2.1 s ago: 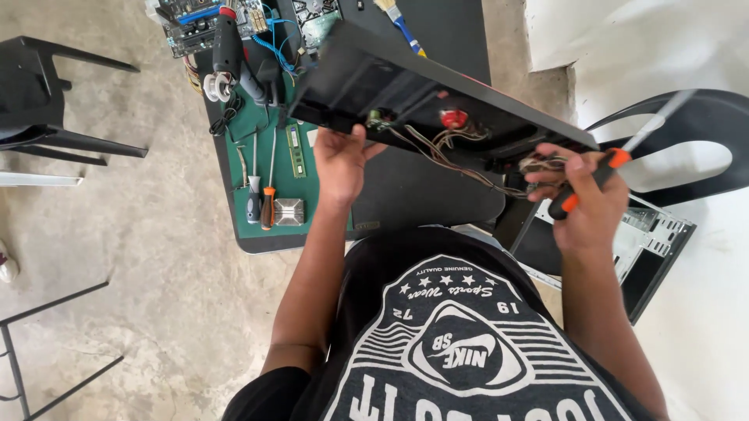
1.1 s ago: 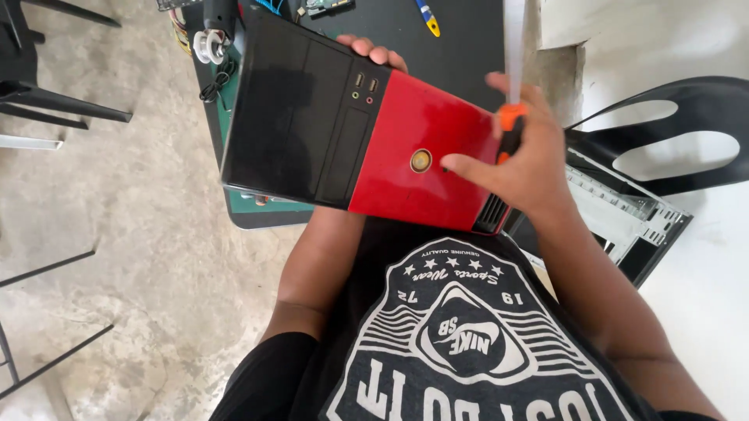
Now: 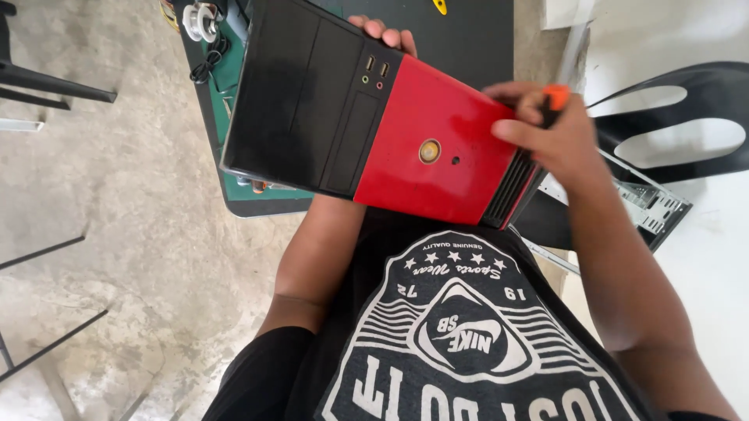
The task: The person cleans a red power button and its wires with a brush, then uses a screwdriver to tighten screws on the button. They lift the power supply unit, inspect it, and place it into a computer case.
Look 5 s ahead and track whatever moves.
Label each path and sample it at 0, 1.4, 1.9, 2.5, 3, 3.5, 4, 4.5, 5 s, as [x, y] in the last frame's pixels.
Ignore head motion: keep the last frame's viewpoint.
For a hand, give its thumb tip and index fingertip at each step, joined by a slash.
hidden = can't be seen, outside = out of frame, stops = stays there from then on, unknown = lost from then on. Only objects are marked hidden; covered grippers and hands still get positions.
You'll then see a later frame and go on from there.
red and black case front panel: [384, 126] [489, 78] [449, 75] [400, 110] [412, 100] [466, 63] [401, 87] [464, 93] [474, 78]
long screwdriver with orange and black handle: [557, 96] [629, 172] [609, 196] [495, 221] [503, 216] [620, 185] [487, 153] [502, 117] [552, 118]
left hand: [317, 126]/[338, 114] [481, 138]/[433, 86] [437, 134]/[433, 76] [413, 66]/[471, 79] [420, 111]/[466, 100] [433, 132]/[416, 81] [392, 131]/[367, 105] [432, 146]/[413, 107] [401, 130]/[414, 86]
right hand: [498, 135]/[540, 133] [556, 150]/[580, 187] [519, 187]/[559, 218] [432, 232]/[475, 251] [442, 228]/[485, 244] [546, 166]/[572, 194] [468, 162]/[482, 171] [481, 115]/[488, 127] [521, 137]/[514, 131]

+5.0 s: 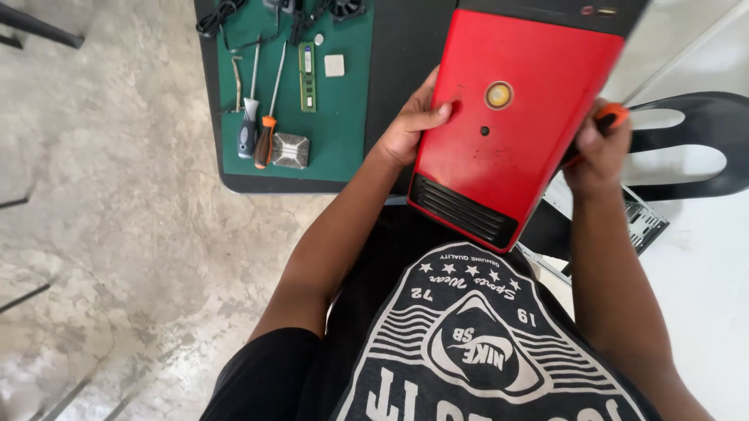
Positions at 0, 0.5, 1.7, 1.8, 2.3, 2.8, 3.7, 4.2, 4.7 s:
red and black case front panel: [515, 68] [499, 87] [430, 104] stops
long screwdriver with orange and black handle: [613, 115] [530, 126] [500, 99] [513, 79] outside outside outside stops
open metal computer case: [626, 222] [626, 222] [626, 222] [626, 222] [626, 222] [626, 222] [621, 232] [594, 220] [633, 245]
left hand: [452, 110]/[466, 65] [471, 133]/[479, 95] [394, 152]/[382, 125] [389, 150]/[377, 130] [379, 138]/[372, 139] [386, 135]/[378, 136] [390, 147]/[380, 145] [365, 152]/[358, 142] [381, 156]/[379, 144]
right hand: [582, 130]/[566, 124] [480, 136]/[510, 147] [484, 109]/[489, 105] [499, 89]/[505, 89] outside outside [597, 261]/[623, 275] [576, 249]/[591, 253] [617, 282]/[626, 281]

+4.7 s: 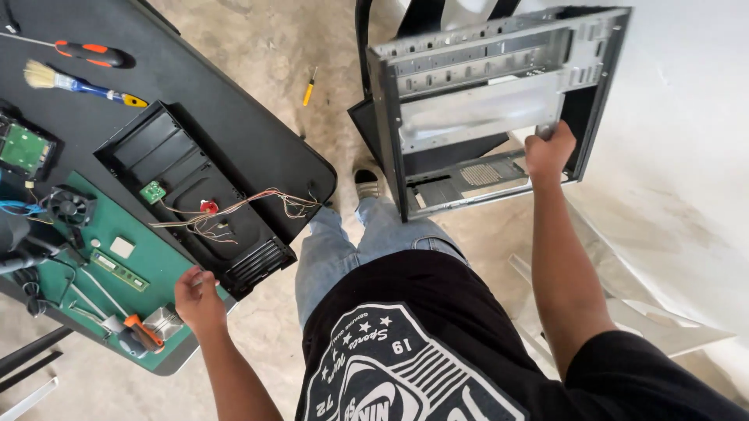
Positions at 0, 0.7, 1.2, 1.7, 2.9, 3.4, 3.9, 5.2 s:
red and black case front panel: [195, 199] [195, 199] [195, 199] [195, 199] [195, 199] [195, 199] [244, 157] [334, 42]
open metal computer case: [491, 111] [282, 196] outside outside outside [111, 332] [151, 270] [230, 163]
left hand: [208, 273]/[197, 267] [384, 247]/[391, 208] [347, 250]/[329, 222] [278, 261]/[268, 213] outside outside [186, 371]/[137, 360] [241, 246]/[213, 230]
right hand: [535, 139]/[544, 130] [436, 80]/[462, 61] [249, 66]/[311, 50] unknown

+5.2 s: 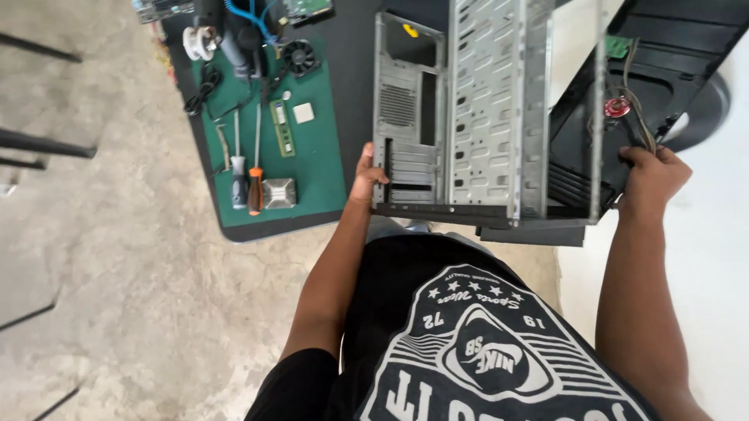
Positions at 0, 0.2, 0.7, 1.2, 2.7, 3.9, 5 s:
red and black case front panel: [638, 88] [648, 110] [625, 106] [663, 105] [741, 25] [741, 77] [728, 91]
open metal computer case: [480, 111] [466, 113] [387, 102] [392, 92] [430, 86] stops
left hand: [385, 179]/[378, 152] [378, 174]/[363, 158] [369, 177]/[372, 160] [377, 176]/[374, 158] [715, 151]/[700, 90] outside [509, 35]/[480, 50]
right hand: [621, 152]/[634, 155] [626, 168]/[637, 169] [617, 167]/[630, 169] [661, 161]/[674, 176] [666, 245]/[737, 35] [593, 188]/[603, 104] [663, 228]/[647, 114]

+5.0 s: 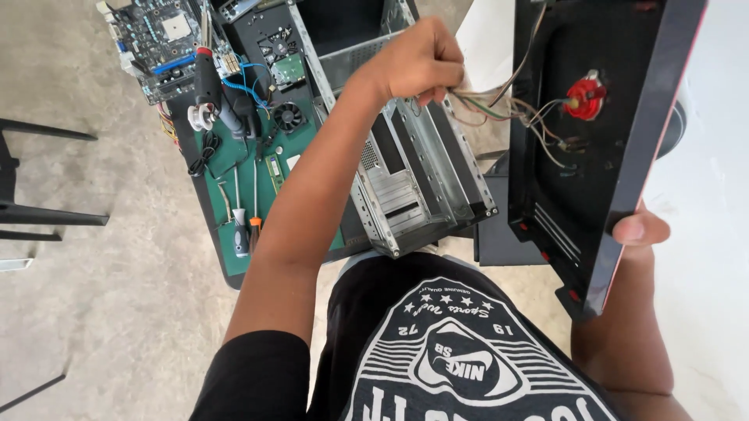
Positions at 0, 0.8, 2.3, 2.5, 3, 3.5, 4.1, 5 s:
red and black case front panel: [603, 105] [583, 114] [391, 97] [400, 91] [389, 79] [388, 80] [389, 77] [388, 83]
open metal computer case: [392, 129] [392, 129] [392, 129] [392, 129] [392, 129] [392, 129] [392, 129] [357, 205]
left hand: [455, 77]/[433, 92] [473, 104]/[459, 115] [357, 94]/[309, 72] [360, 83]/[312, 65] [343, 71]/[304, 54] [334, 76]/[302, 60] [334, 72]/[303, 57] [341, 95]/[311, 77]
right hand: [606, 222]/[575, 128] [624, 205]/[587, 156] [397, 148]/[452, 96] [418, 125]/[441, 109] [434, 108]/[442, 87] [437, 103]/[437, 85] [431, 100]/[429, 96] [438, 105]/[428, 90]

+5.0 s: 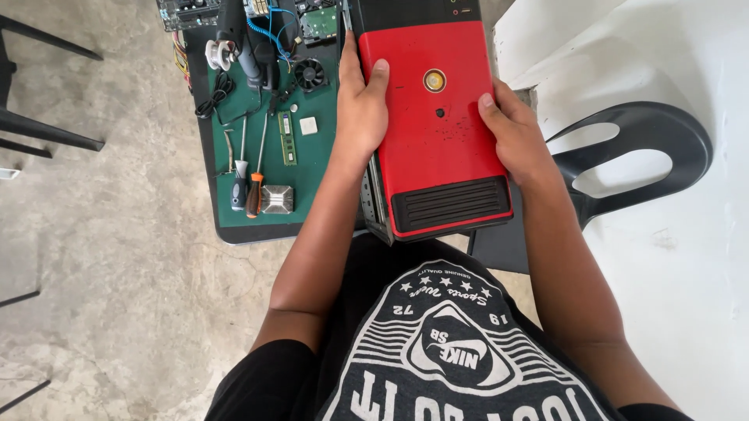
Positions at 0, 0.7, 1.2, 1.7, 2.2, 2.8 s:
red and black case front panel: [429, 58] [417, 61] [386, 95] [368, 156] [395, 175] [413, 158]
open metal computer case: [372, 181] [418, 106] [519, 78] [478, 100] [467, 105] [477, 128]
left hand: [377, 61]/[347, 35] [392, 93]/[374, 79] [370, 106]/[404, 106] [409, 160]/[397, 158] [366, 152]/[336, 157] [342, 189]/[332, 193]
right hand: [480, 93]/[470, 74] [463, 105]/[449, 86] [421, 150]/[430, 126] [412, 187]/[403, 165] [419, 192]/[402, 175] [430, 198]/[426, 190]

